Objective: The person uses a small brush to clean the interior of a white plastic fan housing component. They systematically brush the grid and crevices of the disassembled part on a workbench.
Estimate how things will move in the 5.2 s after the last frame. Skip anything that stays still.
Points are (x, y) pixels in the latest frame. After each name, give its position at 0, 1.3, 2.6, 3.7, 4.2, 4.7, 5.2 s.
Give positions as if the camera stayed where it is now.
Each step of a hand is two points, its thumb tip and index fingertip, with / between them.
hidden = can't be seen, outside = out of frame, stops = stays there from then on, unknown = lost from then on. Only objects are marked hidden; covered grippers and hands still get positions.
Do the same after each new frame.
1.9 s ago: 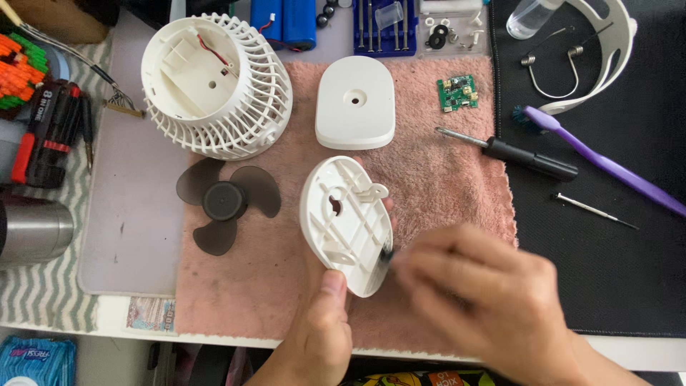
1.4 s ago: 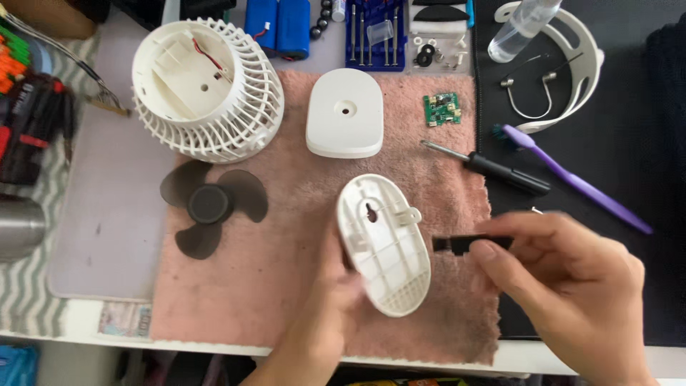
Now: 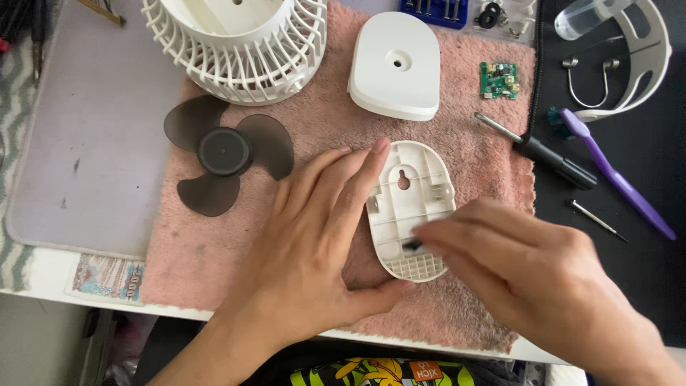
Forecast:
small black brush: (414, 244) hidden (442, 242) (392, 264) (392, 246) (397, 246) (397, 256)
left hand: (416, 291)/(382, 146) (418, 290)/(385, 147) (416, 291)/(378, 146) (405, 290)/(380, 148) (416, 295)/(374, 148) (411, 296)/(370, 143) (416, 295)/(367, 141)
right hand: (435, 259)/(418, 231) (488, 237)/(437, 240) (457, 249)/(456, 238) (404, 275)/(398, 257) (404, 263)/(399, 239) (473, 236)/(390, 247) (408, 263)/(400, 245)

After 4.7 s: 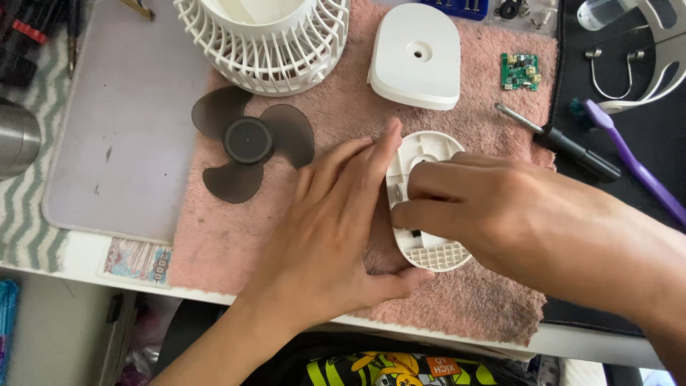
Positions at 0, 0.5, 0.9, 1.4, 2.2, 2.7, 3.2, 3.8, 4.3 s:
white ribbed oval fan clip plate: (427, 202) (427, 196) (435, 201) (441, 199) (438, 199) stops
small black brush: (416, 233) (416, 240) (467, 220) (474, 235) (479, 220) (485, 237) (492, 213) (478, 213) (467, 217)
right hand: (493, 223)/(409, 233) (428, 248)/(419, 230) (477, 238)/(489, 225) (494, 270)/(480, 263) (486, 221)/(476, 203) (485, 244)/(491, 235) (479, 209)/(496, 207) (479, 214)/(494, 217) (474, 234)/(488, 221)

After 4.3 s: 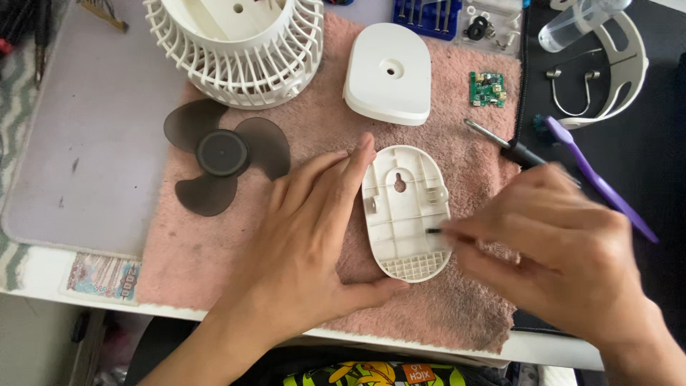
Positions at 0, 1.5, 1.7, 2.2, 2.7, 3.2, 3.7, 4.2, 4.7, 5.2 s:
small black brush: (436, 231) (448, 232) (435, 247) (435, 247) (436, 247) (437, 247) (457, 225) (445, 225) (441, 236) (456, 225)
right hand: (443, 247)/(456, 235) (458, 237)/(460, 234) (456, 273)/(447, 252) (449, 257)/(436, 242) (452, 243)/(436, 228) (460, 232)/(430, 237) (477, 242)/(463, 221) (477, 258)/(457, 235) (466, 256)/(450, 244) (457, 228)/(474, 219)

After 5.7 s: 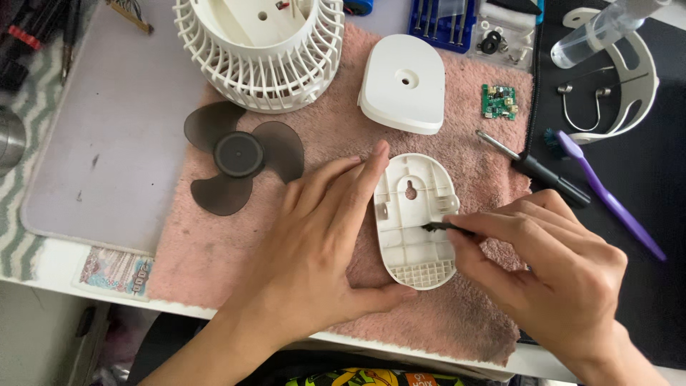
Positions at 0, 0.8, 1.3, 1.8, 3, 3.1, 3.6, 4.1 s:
small black brush: (445, 226) (435, 239) (425, 239) (420, 231) (431, 232) (420, 228) (434, 222) (448, 215)
right hand: (445, 230)/(459, 221) (439, 242)/(451, 241) (426, 248)/(445, 239) (428, 242)/(442, 230) (441, 233)/(436, 218) (433, 236)/(426, 220) (449, 214)/(416, 236) (469, 214)/(452, 204)

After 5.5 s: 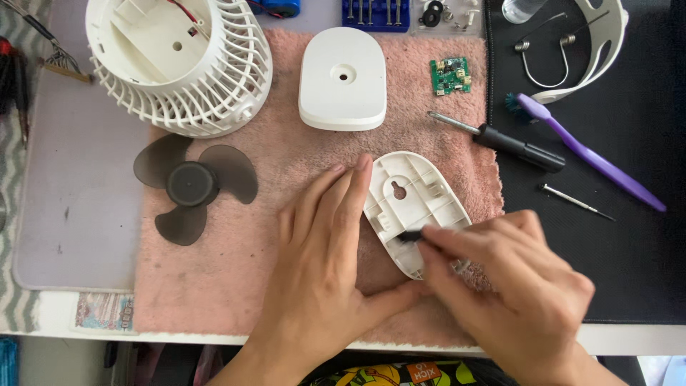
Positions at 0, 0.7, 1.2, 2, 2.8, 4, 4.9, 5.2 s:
white ribbed oval fan clip plate: (416, 214) (419, 218) (419, 238) (401, 233) (396, 229) stops
small black brush: (414, 236) (409, 250) (450, 248) (427, 255) (418, 251) (420, 253) (410, 269) (422, 257)
left hand: (432, 277)/(364, 163) (434, 283)/(360, 162) (408, 297)/(413, 162) (396, 280)/(364, 175) stops
right hand: (421, 241)/(430, 233) (417, 260)/(426, 246) (457, 254)/(460, 231) (435, 252)/(437, 250) (423, 251)/(421, 240) (429, 253)/(430, 245) (423, 273)/(427, 272) (429, 260)/(441, 255)

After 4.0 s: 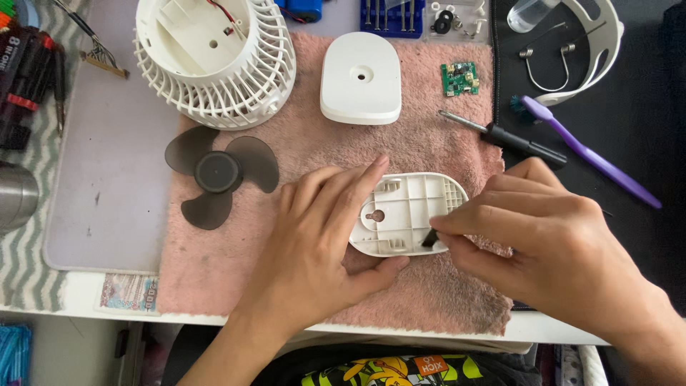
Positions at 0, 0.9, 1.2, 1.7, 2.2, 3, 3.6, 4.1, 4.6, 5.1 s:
small black brush: (432, 237) (423, 251) (433, 240) (446, 247) (439, 241) (412, 226) (403, 229) (405, 214) (403, 220) (401, 224)
right hand: (440, 236)/(441, 229) (434, 254)/(439, 253) (440, 243)/(451, 238) (455, 252)/(457, 242) (447, 248)/(451, 235) (416, 227)/(420, 220) (407, 234)/(409, 224) (412, 215)/(409, 198) (409, 222)/(408, 206) (406, 223)/(402, 212)

